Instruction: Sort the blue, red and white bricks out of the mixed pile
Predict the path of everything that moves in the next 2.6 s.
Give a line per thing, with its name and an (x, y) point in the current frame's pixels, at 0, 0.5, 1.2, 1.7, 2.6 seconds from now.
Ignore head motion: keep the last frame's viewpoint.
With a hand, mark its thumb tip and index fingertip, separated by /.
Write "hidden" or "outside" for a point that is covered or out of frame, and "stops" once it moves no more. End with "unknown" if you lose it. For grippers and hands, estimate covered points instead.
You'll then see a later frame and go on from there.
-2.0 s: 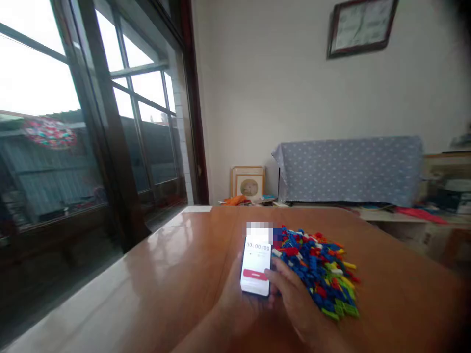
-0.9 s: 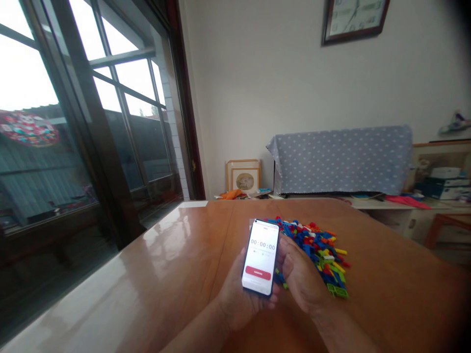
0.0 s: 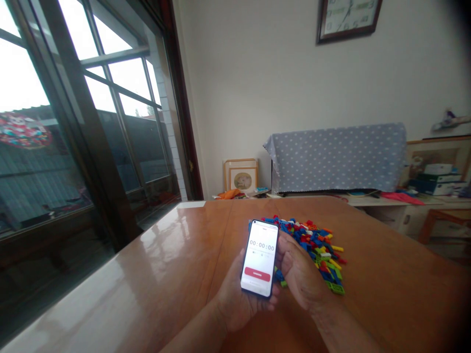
smartphone: (260, 257) (260, 258) (263, 264) (265, 271) (241, 282)
left hand: (247, 252)/(277, 271) (246, 252)/(276, 273) (248, 257)/(276, 280) (248, 261)/(264, 272) (243, 323)/(228, 288)
right hand: (282, 238)/(268, 230) (283, 236)/(268, 231) (284, 234)/(273, 238) (282, 238)/(277, 245) (266, 256)/(255, 255)

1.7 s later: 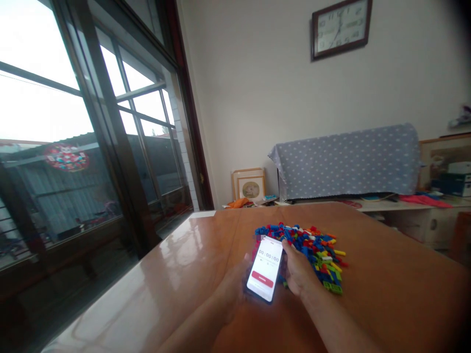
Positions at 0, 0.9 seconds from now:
smartphone: (265, 268) (246, 277)
left hand: (250, 259)/(265, 269) (248, 310)/(235, 282)
right hand: (280, 241)/(277, 247) (265, 254)/(257, 254)

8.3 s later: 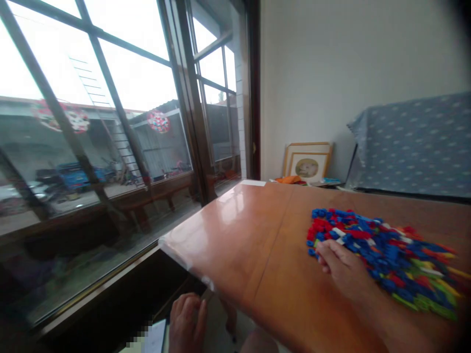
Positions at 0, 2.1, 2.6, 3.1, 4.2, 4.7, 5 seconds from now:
pile of mixed-color toy bricks: (379, 252) (336, 237) (364, 247) (372, 239) (377, 237) (364, 234) (359, 239)
left hand: (204, 305)/(202, 308) (343, 257)/(324, 230) (335, 253)/(330, 238) (343, 251)/(336, 229) (326, 234)/(325, 227) (340, 250)/(331, 232) (333, 241)/(330, 233)

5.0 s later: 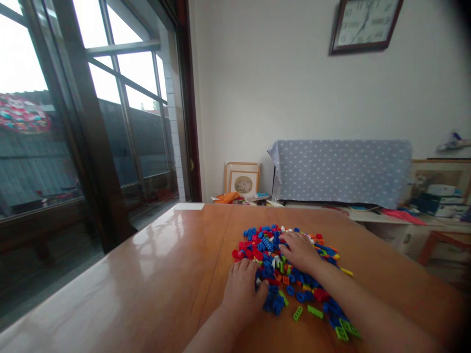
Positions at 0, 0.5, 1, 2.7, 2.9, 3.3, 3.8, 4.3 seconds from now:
left hand: (266, 283)/(263, 270) (279, 305)/(268, 269) (256, 281)/(252, 262) (278, 299)/(275, 269) (308, 351)/(304, 300) (287, 317)/(288, 297) (286, 306)/(283, 284) (275, 301)/(277, 287)
right hand: (282, 245)/(279, 240) (260, 241)/(263, 238) (275, 276)/(269, 260) (322, 268)/(320, 267) (314, 275)/(312, 269) (305, 279)/(293, 267) (314, 291)/(318, 295) (305, 290)/(296, 277)

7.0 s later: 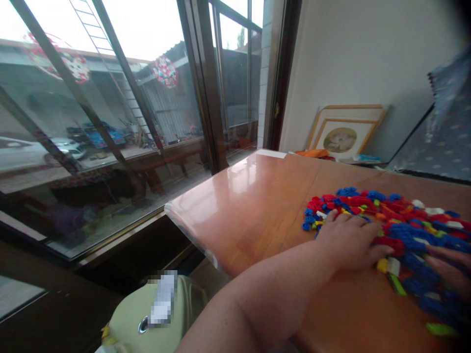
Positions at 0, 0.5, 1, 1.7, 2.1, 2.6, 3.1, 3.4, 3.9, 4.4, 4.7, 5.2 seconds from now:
pile of mixed-color toy bricks: (397, 235) (403, 236) (425, 247) (427, 248) (429, 248) (423, 247) (417, 243) (409, 239) (412, 240) (405, 233) (402, 238) (410, 235)
left hand: (396, 251)/(383, 231) (390, 256)/(383, 238) (355, 212)/(358, 207) (369, 231)/(362, 213) (361, 252)/(362, 219) (352, 213)/(353, 201) (346, 209)/(342, 204) (358, 224)/(341, 203) (366, 235)/(346, 204) (398, 270)/(395, 240) (363, 243)/(366, 225) (388, 258)/(400, 230)

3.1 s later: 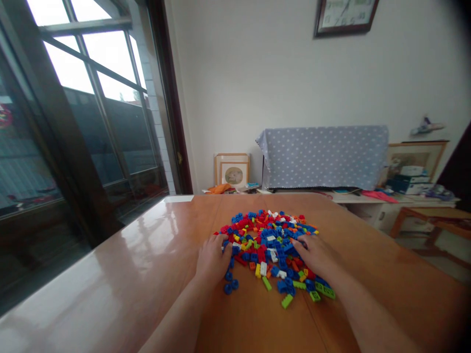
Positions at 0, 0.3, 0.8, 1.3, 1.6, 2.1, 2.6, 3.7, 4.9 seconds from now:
pile of mixed-color toy bricks: (269, 249) (266, 247) (266, 248) (262, 245) (263, 249) (260, 248) stops
left hand: (230, 244)/(229, 239) (239, 252)/(229, 238) (244, 259)/(231, 237) (259, 282)/(256, 256) (244, 268)/(244, 250) (255, 273)/(256, 247) (253, 275)/(259, 257) (236, 251)/(238, 238) (210, 235)/(202, 233)
right hand: (296, 242)/(298, 245) (275, 241)/(279, 243) (246, 225)/(246, 231) (230, 227)/(233, 228) (249, 236)/(251, 235) unknown

